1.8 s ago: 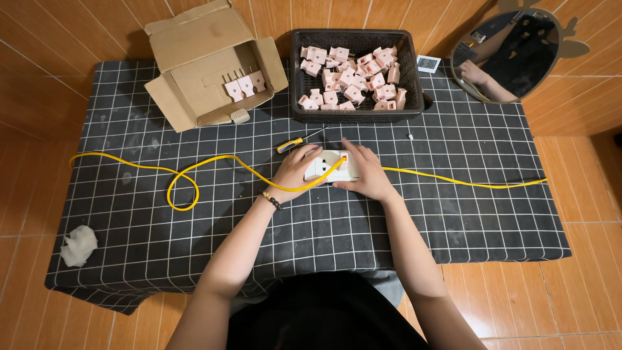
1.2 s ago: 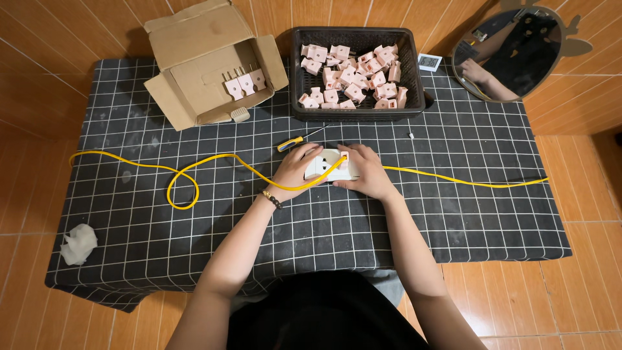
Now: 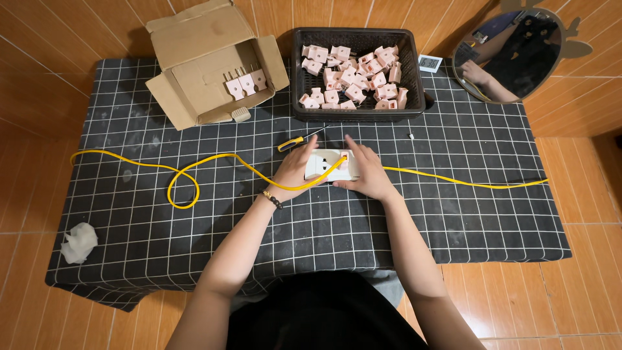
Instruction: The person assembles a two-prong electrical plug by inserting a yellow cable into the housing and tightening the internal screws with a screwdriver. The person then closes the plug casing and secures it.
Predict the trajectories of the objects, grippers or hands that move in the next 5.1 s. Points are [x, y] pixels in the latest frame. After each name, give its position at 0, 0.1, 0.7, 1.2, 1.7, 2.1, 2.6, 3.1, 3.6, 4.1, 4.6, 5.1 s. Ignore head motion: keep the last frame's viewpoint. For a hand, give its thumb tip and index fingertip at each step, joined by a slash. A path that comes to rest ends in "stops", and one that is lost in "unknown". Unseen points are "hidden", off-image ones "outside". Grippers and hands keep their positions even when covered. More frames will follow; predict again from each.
left hand: [328, 177]/[318, 133] [328, 178]/[316, 134] [327, 178]/[327, 142] [326, 177]/[327, 142] [325, 176]/[327, 142] [327, 177]/[318, 133] [327, 178]/[320, 135] [327, 178]/[319, 135] [326, 178]/[322, 136] [326, 177]/[315, 134] stops

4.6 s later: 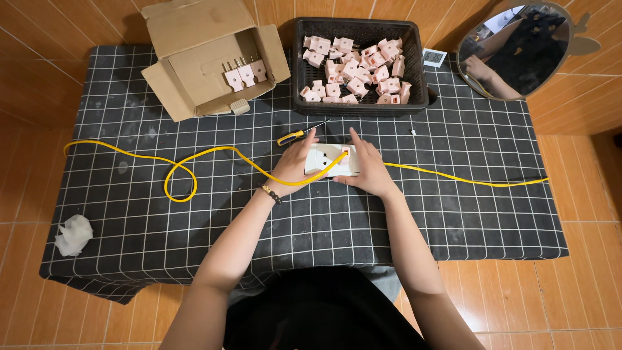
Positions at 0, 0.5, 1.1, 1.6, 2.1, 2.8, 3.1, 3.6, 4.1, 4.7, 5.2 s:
left hand: [326, 172]/[317, 128] [327, 172]/[317, 128] [327, 172]/[320, 128] [327, 173]/[319, 129] [328, 174]/[319, 128] [326, 171]/[328, 134] [327, 174]/[321, 131] [328, 172]/[318, 128] [328, 174]/[322, 130] [325, 171]/[327, 133] [329, 174]/[332, 142]
right hand: [333, 182]/[349, 131] [333, 182]/[349, 131] [334, 182]/[346, 132] [333, 182]/[343, 135] [333, 182]/[346, 132] [334, 183]/[341, 140] [334, 182]/[346, 133] [333, 182]/[348, 132] [334, 182]/[347, 131] [333, 183]/[342, 140] [334, 182]/[343, 142]

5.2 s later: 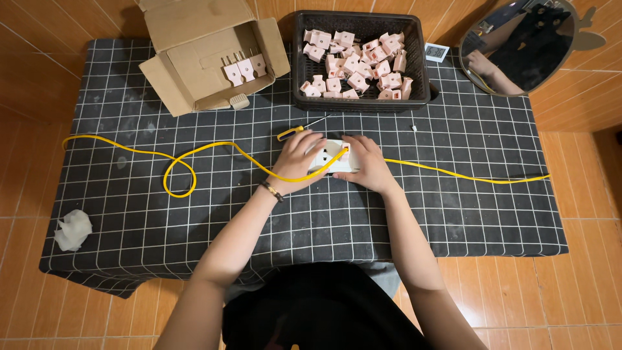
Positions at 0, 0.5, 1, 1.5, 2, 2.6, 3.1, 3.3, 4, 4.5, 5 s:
white power socket box: [333, 157] [359, 166] [474, 153] [475, 144] stops
pink plug with yellow cable: [346, 151] [351, 157] [344, 170] [366, 164] [361, 167] [364, 168] stops
small white digital clock: [435, 52] [435, 52] [435, 52] [435, 52] [429, 50] [441, 16] [418, 128] [403, 128] [399, 120] [391, 120] [393, 126]
left hand: [329, 170]/[332, 138] [354, 159]/[357, 148] [339, 162]/[345, 153] [363, 162]/[366, 156] [357, 166]/[361, 161] [360, 166]/[364, 162] [364, 167]/[365, 159] stops
right hand: [334, 178]/[343, 138] [351, 184]/[364, 146] [453, 153]/[501, 151] [449, 66]/[446, 55] [437, 42]/[436, 42] [441, 7]/[445, 1] [428, 130]/[426, 122] [408, 127]/[408, 120] [401, 113]/[415, 105] [400, 107]/[404, 107] [417, 105]/[424, 101]

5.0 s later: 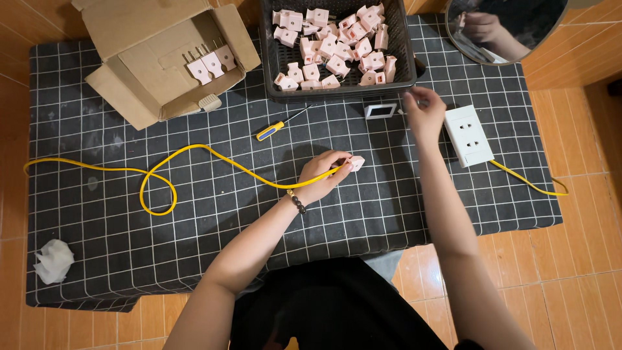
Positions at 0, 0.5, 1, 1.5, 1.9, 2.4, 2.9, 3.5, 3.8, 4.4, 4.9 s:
pink plug with yellow cable: [356, 163] [355, 163] [356, 163] [356, 164] [357, 164] [357, 164] [358, 164] [358, 164] [359, 164] [359, 163] [339, 150]
small white digital clock: [381, 111] [380, 110] [410, 98] [419, 80] [424, 79] [424, 81] [425, 82] [424, 93] [415, 100] [405, 100] [405, 100]
left hand: [355, 164]/[354, 156] [354, 166]/[354, 157] [354, 167]/[353, 158] [353, 167]/[353, 160] [353, 167]/[354, 159] [354, 168]/[354, 160] [353, 168]/[353, 160] [355, 169]/[355, 161] [355, 169]/[355, 161] [353, 169]/[355, 159] [339, 160]/[340, 144]
right hand: [405, 85]/[412, 80] [386, 100]/[388, 91] [417, 90]/[419, 90] [423, 65]/[420, 71] [429, 62]/[425, 65] [430, 67]/[426, 64] [431, 71]/[430, 68] [430, 93]/[433, 92] [423, 100]/[425, 98] [420, 91]/[428, 84] [339, 130]/[326, 141]

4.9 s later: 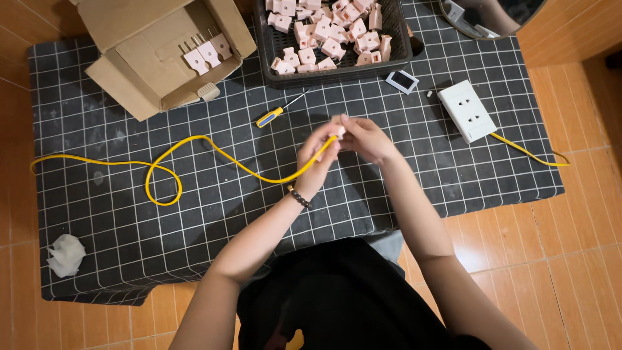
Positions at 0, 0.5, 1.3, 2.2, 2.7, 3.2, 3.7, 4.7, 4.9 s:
pink plug with yellow cable: [338, 132] [336, 120] [341, 117] [336, 119] [337, 119] [332, 122] [335, 119] stops
yellow and blue screwdriver: [275, 114] [280, 113] [294, 126] [291, 133] stops
left hand: [339, 141]/[338, 126] [302, 115]/[304, 110] [298, 129]/[295, 120] [289, 133]/[292, 128] [290, 134]/[291, 131] [279, 124]/[284, 129] [287, 135]/[291, 119] [286, 129]/[290, 130] [288, 136]/[293, 128]
right hand: [337, 112]/[325, 124] [343, 108]/[324, 105] [347, 109]/[329, 103] [335, 119]/[330, 109] [334, 119]/[332, 105] [328, 126]/[329, 110] [332, 120]/[331, 106] stops

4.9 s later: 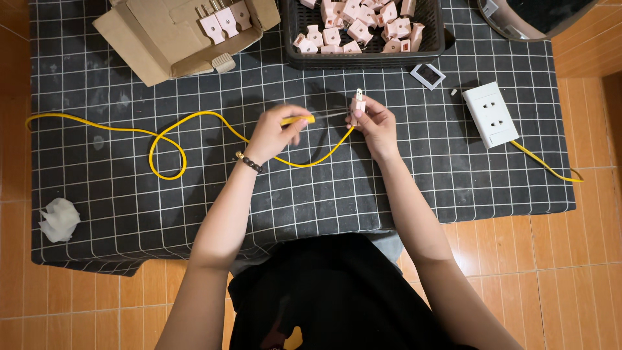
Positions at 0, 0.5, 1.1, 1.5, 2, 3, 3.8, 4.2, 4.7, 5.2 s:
left hand: [304, 121]/[310, 113] [296, 107]/[301, 118] [301, 109]/[305, 111] [299, 107]/[305, 112] [298, 106]/[304, 118] [307, 119]/[312, 111] [302, 122]/[308, 100] [303, 119]/[305, 97] [298, 109]/[304, 109] [302, 109]/[306, 116]

